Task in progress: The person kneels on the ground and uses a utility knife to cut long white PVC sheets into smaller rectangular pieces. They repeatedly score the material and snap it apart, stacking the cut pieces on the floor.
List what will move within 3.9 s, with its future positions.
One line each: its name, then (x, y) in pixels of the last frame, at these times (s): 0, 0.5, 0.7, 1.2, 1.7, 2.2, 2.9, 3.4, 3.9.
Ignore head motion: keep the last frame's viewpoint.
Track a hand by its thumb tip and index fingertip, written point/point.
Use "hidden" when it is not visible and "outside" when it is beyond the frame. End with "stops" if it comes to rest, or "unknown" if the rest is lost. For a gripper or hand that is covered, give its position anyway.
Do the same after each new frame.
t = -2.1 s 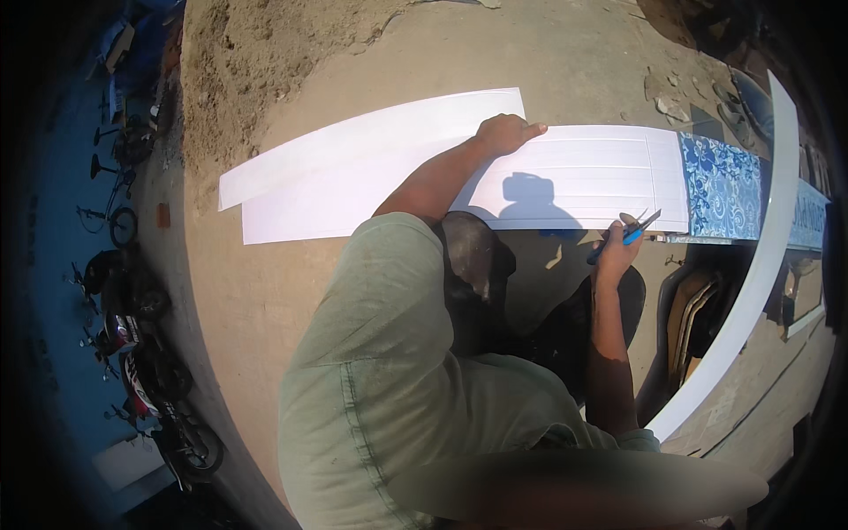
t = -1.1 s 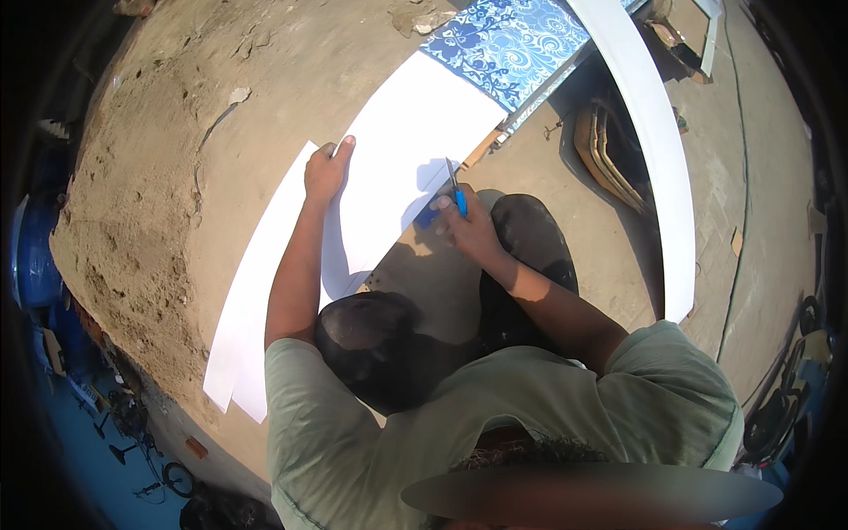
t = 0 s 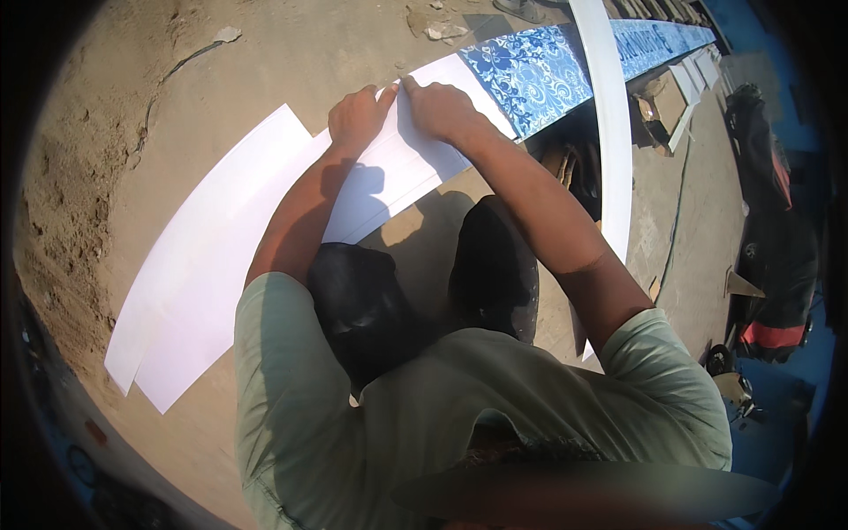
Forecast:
blue utility knife: (404, 83) (427, 109) (433, 116) (489, 212) (422, 85) (413, 80) (424, 167) (340, 148) (323, 195)
white PVC panel: (258, 232) (258, 232) (258, 232) (258, 232) (258, 232) (258, 232) (227, 312) (202, 320) (219, 301)
left hand: (396, 89)/(374, 100) (399, 86)/(377, 97) (397, 85)/(378, 97) (396, 85)/(377, 96) (392, 85)/(375, 97) (398, 88)/(380, 101) (338, 159)/(324, 180) (195, 300)/(173, 302) (205, 383)/(201, 367)
right hand: (421, 102)/(414, 82) (456, 122)/(430, 101) (462, 139)/(448, 121) (509, 219)/(489, 193) (438, 104)/(423, 80) (432, 106)/(428, 102) (414, 186)/(424, 181) (322, 175)/(323, 159) (311, 212)/(303, 209)

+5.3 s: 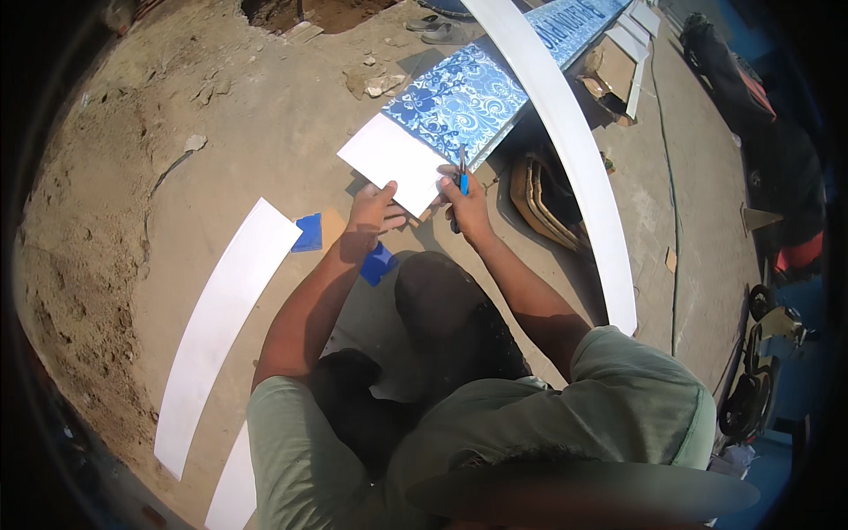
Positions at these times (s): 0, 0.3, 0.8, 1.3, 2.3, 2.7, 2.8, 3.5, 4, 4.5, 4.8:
blue utility knife: (464, 179) (457, 167) (421, 198) (251, 412) (429, 176) (327, 292) (282, 359) (347, 267) (244, 441) (254, 387) (224, 287)
long white PVC sheet: (395, 162) (401, 165) (380, 202) (260, 417) (259, 290) (223, 383) (218, 413) (214, 374) (210, 439) (223, 441) (224, 430)
left hand: (392, 180)/(394, 183) (402, 179)/(403, 179) (364, 217)/(368, 216) (221, 417)/(223, 403) (229, 420)/(236, 394) (206, 466)/(209, 447) (205, 466)/(209, 446) (204, 465)/(208, 450) (211, 465)/(214, 453) (215, 474)/(219, 466) (233, 473)/(243, 465)
right hand: (444, 180)/(444, 172) (436, 169)/(436, 166) (402, 207)/(401, 201) (248, 423)/(244, 412) (409, 177)/(407, 157) (308, 304)/(302, 283) (268, 367)/(260, 349) (328, 275)/(322, 253) (241, 452)/(231, 435) (248, 402)/(250, 373) (224, 308)/(231, 290)

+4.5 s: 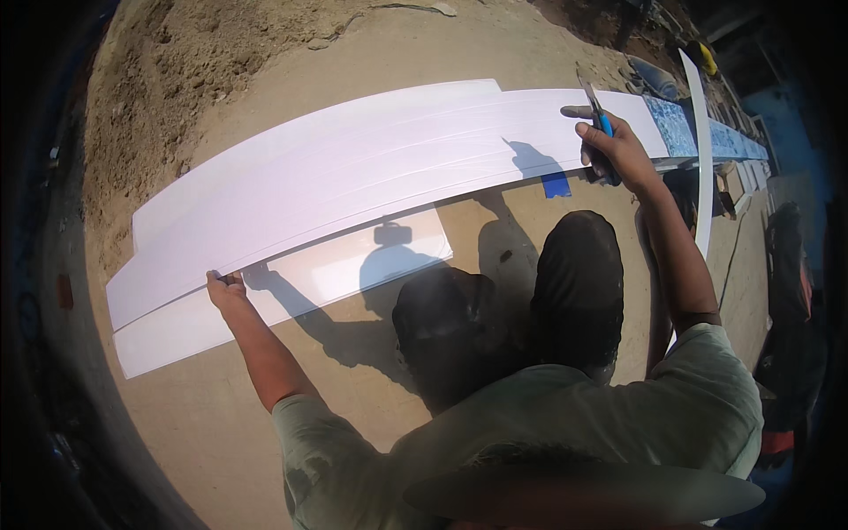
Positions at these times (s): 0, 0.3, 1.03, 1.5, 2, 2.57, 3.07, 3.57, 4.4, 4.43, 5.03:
blue utility knife: (600, 121) (578, 69) (501, 89) (494, 90) (495, 84) outside (558, 45) (495, 110) (478, 115) (477, 115) (467, 113)
long white PVC sheet: (398, 166) (553, 123) stops
white PVC panel: (305, 136) (305, 136) (347, 133) (340, 127) (314, 123) outside (333, 91) (277, 206) (237, 235) (237, 236) (231, 241)
left hand: (206, 270)/(219, 265) (232, 283)/(246, 288) (359, 481)/(365, 472) (400, 494)/(400, 482) (389, 495)/(388, 481) (268, 117)/(291, 130) (267, 166)/(269, 166) (245, 250)/(239, 269) (220, 255)/(209, 283) stops
right hand: (576, 126)/(567, 121) (564, 76)/(562, 77) (492, 96)/(501, 96) (479, 93)/(481, 98) (478, 81)/(484, 86) outside (542, 44)/(529, 49) (484, 120)/(495, 127) (462, 122)/(469, 127) stops

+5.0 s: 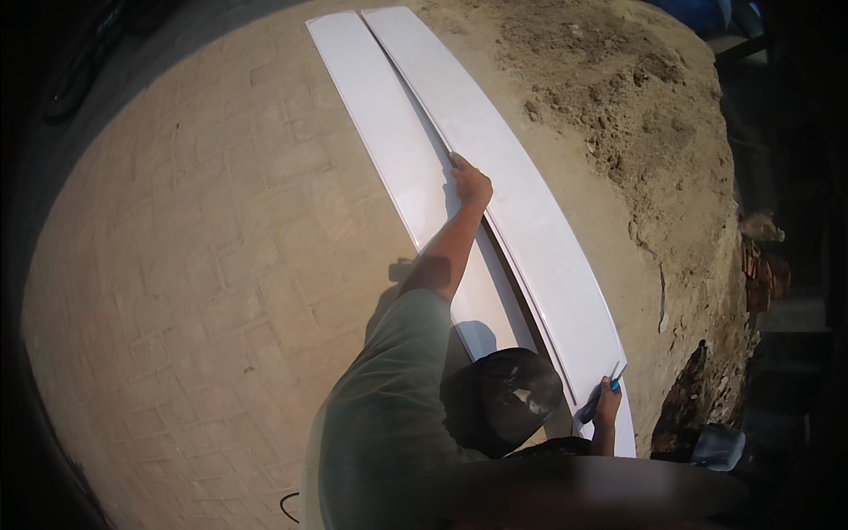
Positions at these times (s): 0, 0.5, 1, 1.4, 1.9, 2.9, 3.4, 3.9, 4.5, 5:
blue utility knife: (613, 383) (611, 384) (615, 389) (607, 386) (606, 380) (535, 434) (613, 384) (611, 374) (598, 389) (583, 399)
white PVC panel: (514, 199) (555, 232) (559, 267) (636, 307) (620, 283) stops
left hand: (479, 171)/(449, 155) (467, 170)/(448, 159) (459, 166)/(446, 160) (611, 322)/(617, 310) (611, 349)/(597, 338) (612, 354)/(594, 345) stops
right hand: (605, 379)/(602, 383) (602, 379)/(598, 392) (609, 385)/(605, 392) (605, 389)/(604, 387) (597, 387)/(604, 386) (532, 448)/(544, 432) (602, 396)/(614, 386) (600, 388)/(610, 377) (590, 404)/(596, 391) (574, 416)/(584, 402)

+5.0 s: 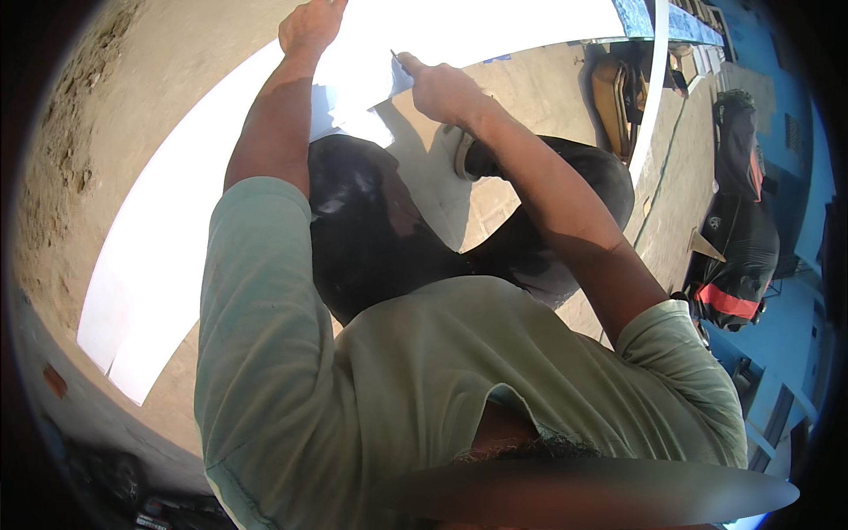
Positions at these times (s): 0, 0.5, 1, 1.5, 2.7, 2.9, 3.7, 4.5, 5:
blue utility knife: (401, 61) (413, 24) (367, 5) (380, 20) (486, 64) outside (392, 14) (394, 32) (398, 77)
white PVC panel: (199, 152) (199, 152) (199, 152) (199, 152) (181, 150) (178, 139) (179, 156) (172, 159) (180, 205)
left hand: outside/(328, 19) outside/(325, 22) outside/(326, 17) outside/(327, 15) outside/(316, 5) outside/(313, 3) outside/(317, 4) outside/(320, 4) (349, 11)/(329, 40)
right hand: (423, 83)/(408, 55) (429, 53)/(416, 16) (384, 28)/(371, 2) (398, 38)/(376, 13) (480, 83)/(486, 77) (416, 18)/outside (415, 31)/(412, 24) (411, 59)/(408, 55) (394, 99)/(409, 90)

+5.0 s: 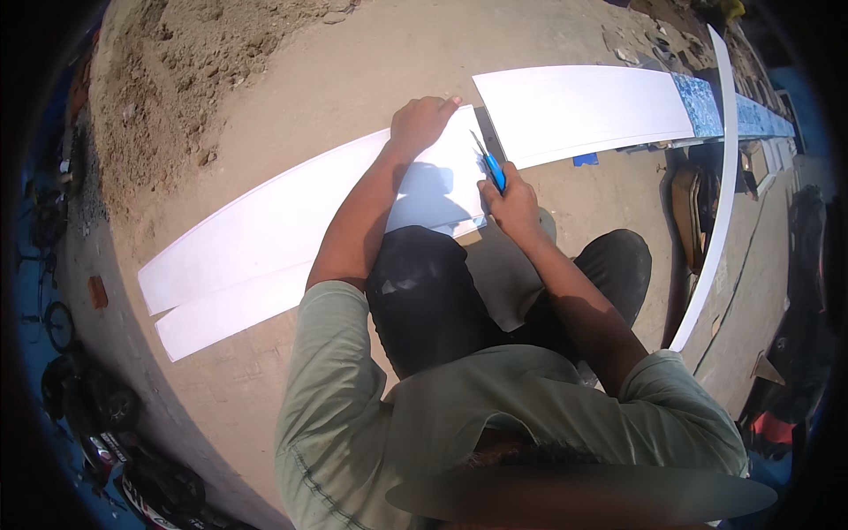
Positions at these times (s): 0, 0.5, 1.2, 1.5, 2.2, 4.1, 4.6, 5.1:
blue utility knife: (492, 166) (496, 195) (447, 141) (468, 193) (384, 164) hidden hidden hidden
long white PVC sheet: (590, 110) (590, 110) (590, 110) (590, 110) (590, 110) (406, 150) (389, 154) (498, 152)
white PVC panel: (305, 205) (302, 249) (262, 195) stops
white PVC panel: (272, 298) (272, 298) (269, 324) (320, 266) (343, 260) hidden hidden (372, 82)
white PVC panel: (298, 261) (336, 266) (280, 210) (280, 210) hidden hidden hidden hidden
left hand: (459, 102)/(442, 123) (305, 282)/(304, 293) (298, 253)/(299, 255) (339, 284)/(339, 289) (379, 218)/(391, 212) (226, 256)/(239, 241) (261, 233)/(274, 225) (269, 272)/(275, 256)
right hand: (485, 184)/(499, 179) (488, 214)/(491, 209) (441, 155)/(448, 151) (468, 200)/(474, 194) (408, 204)/(393, 186) unknown

